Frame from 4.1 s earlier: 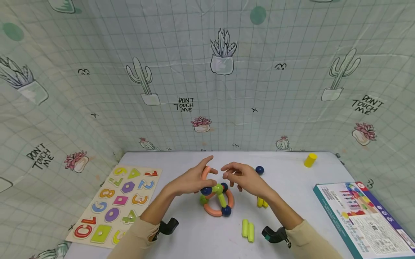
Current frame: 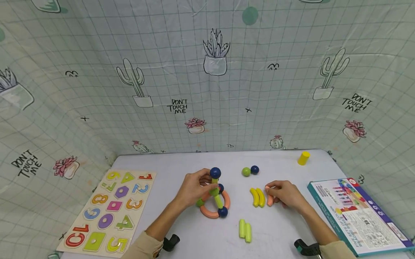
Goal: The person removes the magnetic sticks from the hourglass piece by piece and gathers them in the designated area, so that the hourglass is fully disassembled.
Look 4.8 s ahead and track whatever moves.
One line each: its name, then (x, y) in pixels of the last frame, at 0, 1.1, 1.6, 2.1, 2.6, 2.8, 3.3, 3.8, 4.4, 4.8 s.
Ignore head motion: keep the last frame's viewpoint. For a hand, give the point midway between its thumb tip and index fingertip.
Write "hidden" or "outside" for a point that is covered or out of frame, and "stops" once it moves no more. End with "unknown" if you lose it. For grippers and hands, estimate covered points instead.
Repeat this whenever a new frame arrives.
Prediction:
dark blue magnetic ball: (215, 173) (214, 173) (214, 173) (213, 173) (215, 166) (217, 160) (243, 153) (266, 164) (263, 168) (263, 168)
right hand: (266, 187) (253, 175) (217, 172) (213, 173) (216, 165) (218, 160) (242, 153) (266, 162) (264, 166) (264, 166)

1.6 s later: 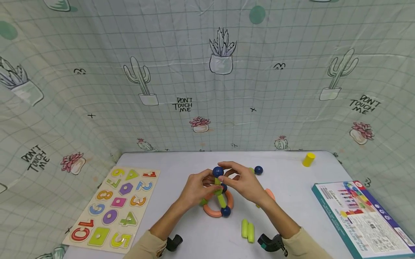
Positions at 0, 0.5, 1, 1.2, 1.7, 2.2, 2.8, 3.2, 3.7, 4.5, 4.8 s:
dark blue magnetic ball: (218, 172) (217, 172) (219, 165) (222, 159) (247, 153) (270, 165) (267, 168) stops
left hand: (222, 182) (221, 182) (221, 182) (221, 183) (221, 183) (221, 183) (221, 183) (221, 183) (223, 186) (222, 190) (221, 191)
right hand: (221, 171) (217, 172) (220, 165) (222, 160) (247, 153) (270, 162) (268, 166) (268, 166) (269, 163) (217, 183) (215, 184)

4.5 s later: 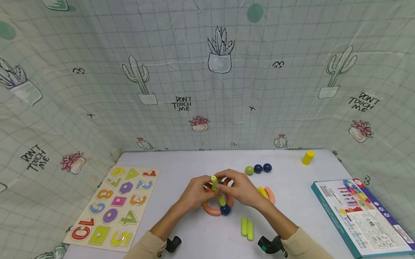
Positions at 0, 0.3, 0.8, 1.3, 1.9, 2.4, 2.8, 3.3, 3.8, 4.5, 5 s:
lime green magnetic stick: (214, 181) (214, 183) (217, 180) (230, 193) (231, 228) (236, 225) (239, 226) stops
right hand: (216, 181) (214, 183) (218, 179) (231, 187) (232, 219) (236, 221) (235, 215) (217, 187) stops

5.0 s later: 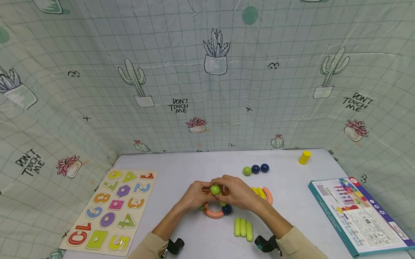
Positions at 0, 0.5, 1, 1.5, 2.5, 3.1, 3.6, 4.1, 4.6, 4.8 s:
green magnetic ball: (215, 190) (215, 190) (215, 190) (215, 190) (217, 188) (220, 183) (249, 165) (277, 166) (275, 170) (275, 170)
right hand: (214, 190) (214, 190) (214, 191) (214, 191) (216, 189) (219, 184) (248, 165) (276, 164) (276, 168) (275, 168)

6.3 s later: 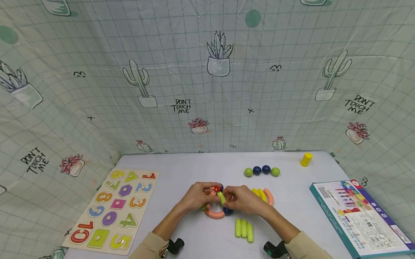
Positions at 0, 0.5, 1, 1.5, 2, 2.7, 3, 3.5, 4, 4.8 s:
lime green magnetic stick: (222, 198) (227, 191) (231, 203) (232, 215) (233, 220) (232, 226) stops
red magnetic stick: (217, 189) (216, 188) (212, 184) (211, 184) (211, 183) (210, 183) (211, 184) (214, 189) (216, 187) (218, 186)
straight pink magnetic stick: (213, 194) (212, 193) (209, 190) (208, 189) (208, 189) (208, 189) (208, 189) (208, 192) (206, 188) (205, 184)
pink magnetic ring with balls: (218, 203) (218, 203) (213, 198) (212, 197) (212, 197) (212, 196) (213, 197) (214, 201) (213, 200) (212, 197)
left hand: (222, 191) (222, 190) (218, 186) (216, 184) (216, 185) (216, 185) (217, 186) (219, 190) (213, 186) (210, 186)
right hand: (224, 199) (228, 192) (231, 200) (231, 211) (233, 215) (233, 220) (231, 214) (217, 186) stops

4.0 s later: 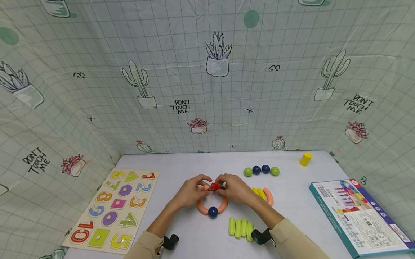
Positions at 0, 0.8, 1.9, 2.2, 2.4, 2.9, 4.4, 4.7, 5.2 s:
red magnetic stick: (215, 186) (218, 185) (220, 183) (226, 209) (227, 218) (226, 225) stops
straight pink magnetic stick: (206, 188) (205, 184) (204, 183) (203, 182) (204, 182) (204, 182) (213, 195) (219, 214) (221, 220)
pink magnetic ring with balls: (212, 199) (212, 197) (211, 196) (211, 196) (212, 196) (212, 196) (207, 191) stops
left hand: (212, 186) (209, 185) (209, 184) (208, 183) (208, 183) (208, 183) (202, 182) stops
right hand: (217, 188) (219, 186) (220, 184) (225, 203) (227, 209) (227, 213) (213, 190) (219, 206) (220, 213)

